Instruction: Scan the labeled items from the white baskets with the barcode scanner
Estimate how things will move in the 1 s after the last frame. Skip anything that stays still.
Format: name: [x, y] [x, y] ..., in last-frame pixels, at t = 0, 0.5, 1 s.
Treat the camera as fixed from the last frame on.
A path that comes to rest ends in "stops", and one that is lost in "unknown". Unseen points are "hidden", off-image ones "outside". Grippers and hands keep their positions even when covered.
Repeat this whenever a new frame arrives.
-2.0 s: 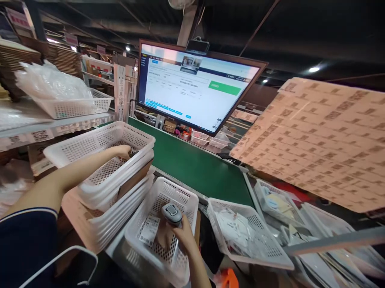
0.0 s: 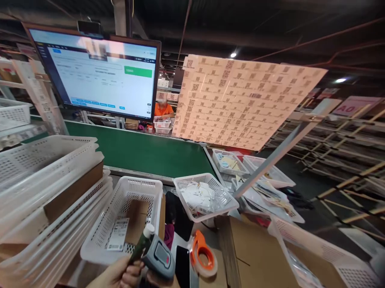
dark green tube with white cap: [142, 244] [135, 227] [128, 212]

